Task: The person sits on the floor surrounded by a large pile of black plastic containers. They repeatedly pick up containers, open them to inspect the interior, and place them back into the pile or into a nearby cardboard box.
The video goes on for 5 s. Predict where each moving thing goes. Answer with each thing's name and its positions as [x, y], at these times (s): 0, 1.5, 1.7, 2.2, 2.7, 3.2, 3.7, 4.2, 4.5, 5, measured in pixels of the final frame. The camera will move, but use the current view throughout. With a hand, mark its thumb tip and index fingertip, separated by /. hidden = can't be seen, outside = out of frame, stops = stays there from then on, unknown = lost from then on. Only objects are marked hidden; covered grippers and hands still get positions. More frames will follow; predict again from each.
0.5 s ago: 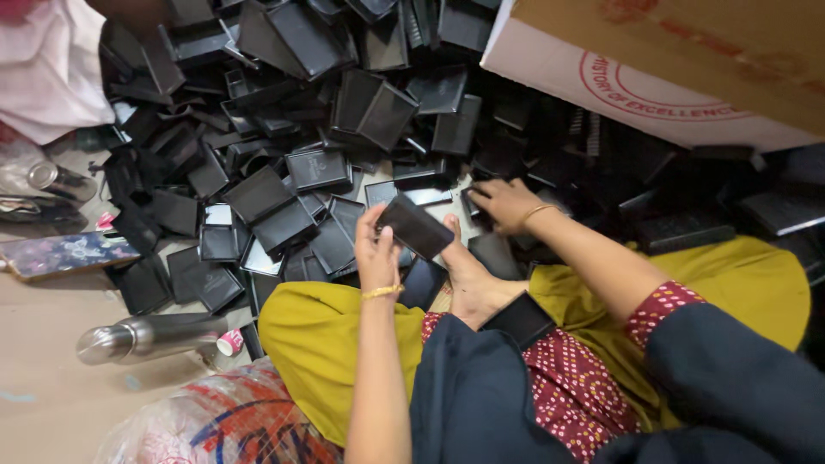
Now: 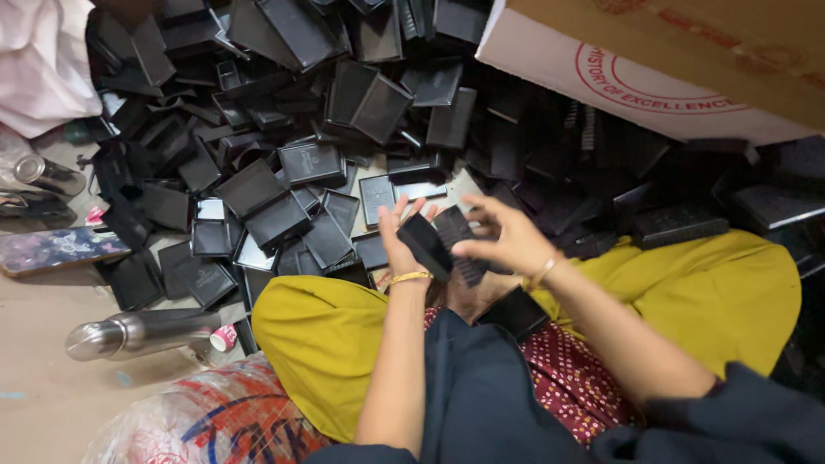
black plastic case tray: [423, 246] [583, 50] hidden hidden hidden hidden hidden hidden hidden hidden
black ribbed case lid: [460, 242] [589, 47] hidden hidden hidden hidden hidden hidden hidden hidden
black plastic case tray: [419, 188] [424, 190] [421, 192] [414, 227] [439, 235] [452, 240] [450, 254] hidden hidden hidden
black ribbed case lid: hidden hidden hidden [526, 197] [454, 240] [460, 237] [453, 248] hidden hidden hidden
black plastic case tray: [376, 200] [376, 200] [376, 200] [376, 200] [376, 200] [376, 200] [376, 200] [378, 191] [396, 198] [407, 238]
left hand: [378, 210]/[408, 193] [418, 190]/[424, 198] [450, 200]/[442, 203] [387, 214]/[394, 198] [412, 210]/[436, 197] [416, 208]/[443, 187] [407, 206]/[410, 228] [398, 188]/[368, 173] [408, 210]/[386, 178] [368, 216]/[395, 202]
right hand: [460, 251]/[465, 197] [578, 112]/[590, 121] [639, 91]/[619, 94] [509, 198]/[512, 187] [457, 275]/[464, 239] [464, 271]/[467, 214] [459, 274]/[463, 257] [726, 59]/[695, 55] [497, 211]/[466, 185] [489, 215]/[499, 196]

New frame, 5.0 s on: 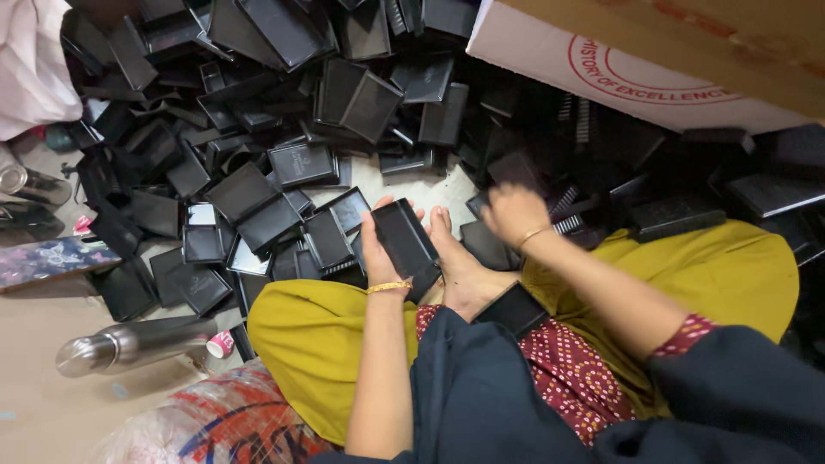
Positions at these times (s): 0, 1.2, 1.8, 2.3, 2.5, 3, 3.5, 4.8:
black plastic case tray: [405, 237] [458, 250] [427, 246] hidden hidden hidden hidden hidden
black ribbed case lid: [482, 204] [466, 250] [431, 241] hidden hidden hidden hidden hidden
black plastic case tray: hidden [376, 259] [369, 249] [365, 244] [412, 225] [395, 209] [419, 234] hidden
black ribbed case lid: hidden [470, 212] [470, 212] [470, 212] [461, 210] [460, 213] [435, 205] hidden
left hand: [364, 216]/[391, 201] [436, 212]/[455, 204] [370, 203]/[393, 211] [399, 228]/[388, 230] [420, 231]/[412, 226] [397, 222]/[389, 208] [386, 209]/[408, 195] [412, 250]/[403, 236]
right hand: [486, 210]/[495, 191] [473, 265]/[466, 224] [451, 266]/[456, 239] [530, 146]/[525, 136] [468, 225]/[463, 189] [463, 243]/[474, 198] [447, 233]/[448, 202] [536, 166]/[539, 144]

